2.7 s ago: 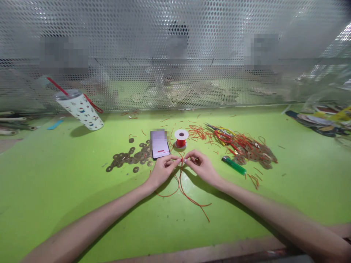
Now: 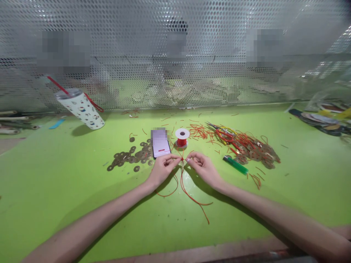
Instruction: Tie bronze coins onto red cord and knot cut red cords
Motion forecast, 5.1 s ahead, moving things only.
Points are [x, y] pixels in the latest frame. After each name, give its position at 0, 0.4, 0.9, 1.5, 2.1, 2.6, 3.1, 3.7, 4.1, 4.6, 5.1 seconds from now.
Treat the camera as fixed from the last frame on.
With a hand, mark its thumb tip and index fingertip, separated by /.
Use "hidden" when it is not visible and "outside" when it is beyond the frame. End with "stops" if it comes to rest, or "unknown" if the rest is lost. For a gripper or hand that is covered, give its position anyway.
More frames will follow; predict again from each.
red knotted cord: [183, 159] [183, 160] [183, 160] [183, 160] [183, 160] [183, 160] [178, 156] [175, 153] [181, 156] stops
left hand: [182, 159]/[181, 162] [183, 160]/[180, 163] [183, 160]/[180, 163] [183, 159]/[180, 162] [185, 163]/[183, 163] [185, 161]/[182, 164] [181, 157]/[178, 160] [177, 151]/[175, 157] [184, 159]/[182, 159] [184, 160]/[181, 160] [182, 159]/[179, 160]
right hand: [186, 159]/[186, 162] [184, 161]/[183, 164] [184, 161]/[184, 164] [185, 159]/[184, 163] [185, 159]/[186, 162] [185, 162]/[185, 164] [187, 165]/[185, 164] [176, 201]/[173, 205] [182, 166]/[182, 156] [182, 166]/[184, 167] [180, 166]/[180, 170]

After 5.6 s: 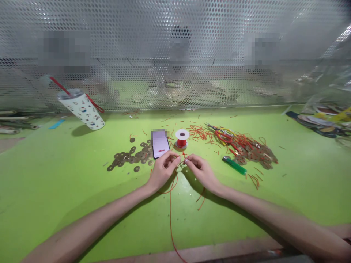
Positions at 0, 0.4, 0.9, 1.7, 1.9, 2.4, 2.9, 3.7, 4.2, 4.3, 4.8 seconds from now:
left hand: [180, 158]/[179, 160] [196, 185]/[194, 181] [191, 178]/[189, 178] [185, 159]/[180, 161] [184, 158]/[179, 160] [185, 160]/[181, 163] [186, 162]/[181, 164] [186, 163]/[182, 165] [183, 161]/[180, 165] [183, 161]/[179, 164] [187, 165]/[184, 166]
right hand: [184, 160]/[186, 166] [189, 154]/[188, 159] [189, 152]/[188, 157] [182, 163]/[180, 169] [184, 158]/[178, 167] [188, 157]/[182, 160] [186, 162]/[186, 155] [186, 166]/[183, 163] [201, 147]/[201, 147] [205, 144]/[206, 142] [185, 162]/[183, 162]

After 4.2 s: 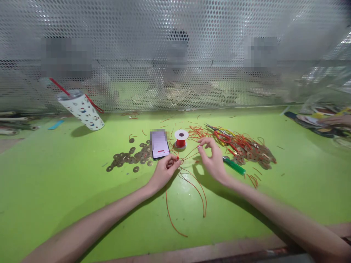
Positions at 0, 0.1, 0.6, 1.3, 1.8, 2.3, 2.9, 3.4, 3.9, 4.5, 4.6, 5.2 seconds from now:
red knotted cord: [178, 159] [178, 158] [182, 161] [182, 162] [186, 161] [183, 163] [181, 160] [180, 157] [180, 158] [181, 159] [181, 160] [182, 162]
left hand: [182, 161]/[179, 165] [182, 161]/[178, 164] [186, 165]/[183, 166] [179, 160]/[180, 159] [182, 164]/[184, 162] [187, 168]/[185, 168] [185, 164]/[181, 165] [181, 159]/[181, 161] [180, 158]/[180, 160] [182, 160]/[180, 162] [182, 161]/[180, 163] [186, 166]/[181, 168]
right hand: [200, 148]/[200, 147] [204, 144]/[204, 142] [185, 162]/[182, 162] [181, 164]/[182, 166] [186, 164]/[189, 167] [185, 162]/[187, 164] [187, 155]/[188, 157] [185, 157]/[185, 159] [187, 155]/[188, 157] [185, 160]/[185, 163] stops

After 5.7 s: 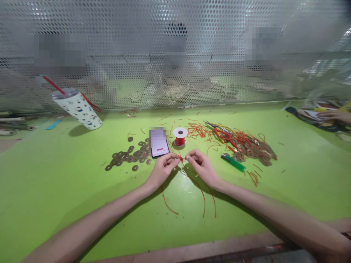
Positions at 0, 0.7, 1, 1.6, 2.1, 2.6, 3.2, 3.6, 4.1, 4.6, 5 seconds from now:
red knotted cord: [182, 159] [182, 159] [182, 159] [182, 159] [181, 159] [183, 160] [189, 152] [185, 155] [182, 157] [177, 157] [177, 157]
left hand: [182, 159]/[180, 162] [182, 159]/[182, 163] [182, 158]/[181, 162] [182, 158]/[181, 162] [181, 158]/[179, 163] [182, 160]/[180, 162] [198, 206]/[203, 205] [181, 161]/[183, 156] [180, 161]/[183, 159] [178, 158]/[177, 159] [179, 159]/[179, 159]
right hand: [186, 157]/[187, 161] [186, 158]/[187, 162] [185, 157]/[187, 161] [183, 159]/[183, 162] [184, 158]/[184, 163] [180, 165]/[181, 167] [188, 150]/[190, 156] [182, 159]/[182, 160] [180, 165]/[182, 160] [185, 162]/[187, 156] [187, 158]/[187, 156]

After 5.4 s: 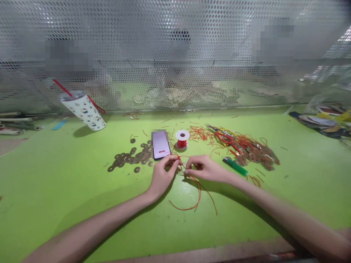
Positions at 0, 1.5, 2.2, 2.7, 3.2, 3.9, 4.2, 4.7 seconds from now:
right hand: [186, 172]/[187, 175] [186, 165]/[189, 169] [195, 156]/[196, 158] [197, 152]/[192, 152] [190, 168]/[182, 155] [188, 162]/[184, 158] [186, 166]/[186, 168] [188, 168]/[186, 169]

